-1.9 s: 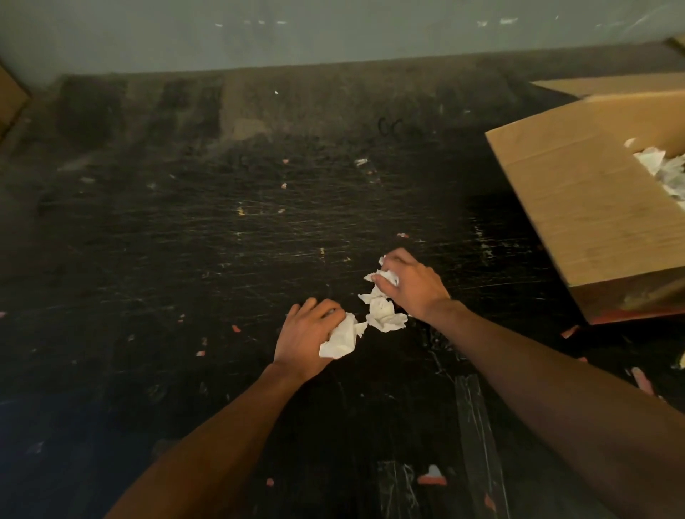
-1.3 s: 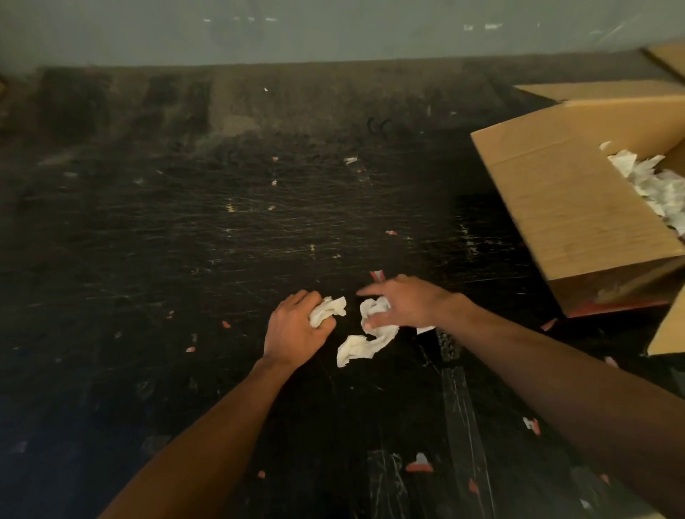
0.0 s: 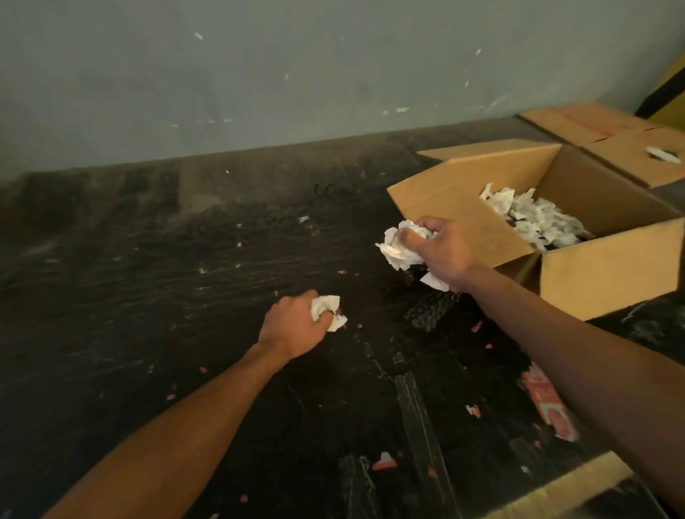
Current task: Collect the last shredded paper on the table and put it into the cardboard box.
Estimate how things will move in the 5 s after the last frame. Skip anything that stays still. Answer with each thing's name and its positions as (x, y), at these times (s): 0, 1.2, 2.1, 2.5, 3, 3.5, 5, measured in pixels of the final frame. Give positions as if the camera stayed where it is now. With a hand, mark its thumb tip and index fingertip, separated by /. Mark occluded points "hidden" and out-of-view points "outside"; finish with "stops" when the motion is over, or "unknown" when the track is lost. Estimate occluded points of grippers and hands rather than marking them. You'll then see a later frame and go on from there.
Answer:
small wad of white shredded paper: (327, 311) (553, 150) (515, 185) hidden hidden hidden hidden
bunch of white shredded paper with a black scrap: (407, 248) (613, 122) (576, 176) hidden hidden hidden hidden
left hand: (329, 311)/(320, 304) (560, 150)/(550, 156) (526, 177)/(498, 195) (523, 203)/(498, 208) (547, 227)/(500, 206) (523, 262)/(491, 235) (551, 208)/(519, 189)
right hand: (399, 230)/(403, 242) (627, 93)/(610, 114) (573, 132)/(555, 175) (564, 146)/(553, 170) (545, 167)/(521, 160) (515, 233)/(498, 215) (629, 151)/(617, 145)

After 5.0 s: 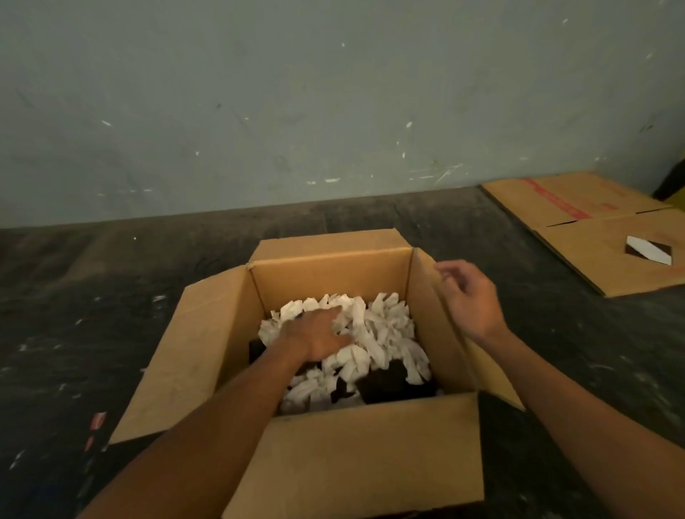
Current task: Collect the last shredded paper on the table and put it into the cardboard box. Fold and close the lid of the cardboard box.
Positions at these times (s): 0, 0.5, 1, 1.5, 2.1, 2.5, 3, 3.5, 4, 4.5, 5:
cardboard box with red print: (345, 366) (340, 368) (316, 360) (300, 351) (308, 341) (307, 347) (306, 347) (304, 346) (304, 333) (314, 329) (314, 332)
left hand: (354, 335)/(338, 301) (300, 350)/(287, 332) (216, 363)/(217, 329) (204, 351)/(191, 313) (79, 356)/(57, 348) (161, 270)/(181, 264) (258, 359)/(268, 361) (206, 342)/(226, 338) (197, 299)/(186, 289) (231, 312)/(204, 293) (230, 310)/(204, 292)
right hand: (446, 275)/(437, 265) (482, 368)/(474, 381) (498, 284)/(509, 260) (309, 331)/(313, 297) (298, 341)/(306, 314) (296, 344)/(307, 314) (405, 359)/(363, 329) (404, 395)/(373, 351) (371, 309)/(402, 258) (364, 243)/(372, 238) (358, 211)/(372, 204)

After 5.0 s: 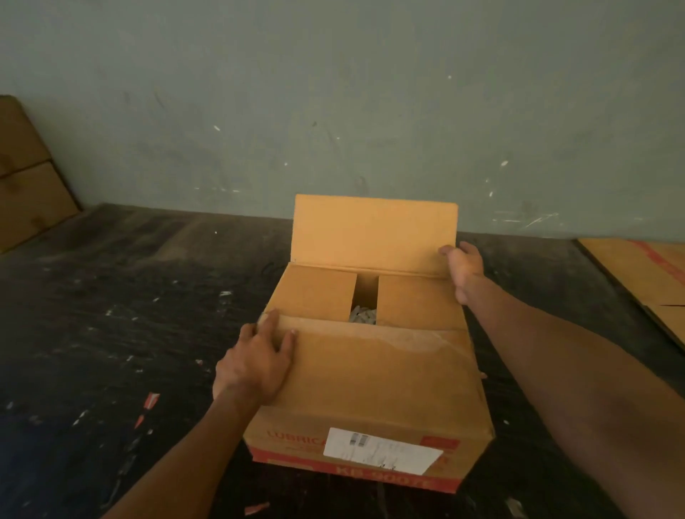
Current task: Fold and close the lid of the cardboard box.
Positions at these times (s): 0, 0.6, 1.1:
left hand: (295, 329)/(272, 303) (293, 330)/(260, 291) (295, 332)/(282, 306)
right hand: (442, 249)/(456, 243) (437, 323)/(435, 301) (407, 344)/(432, 315)

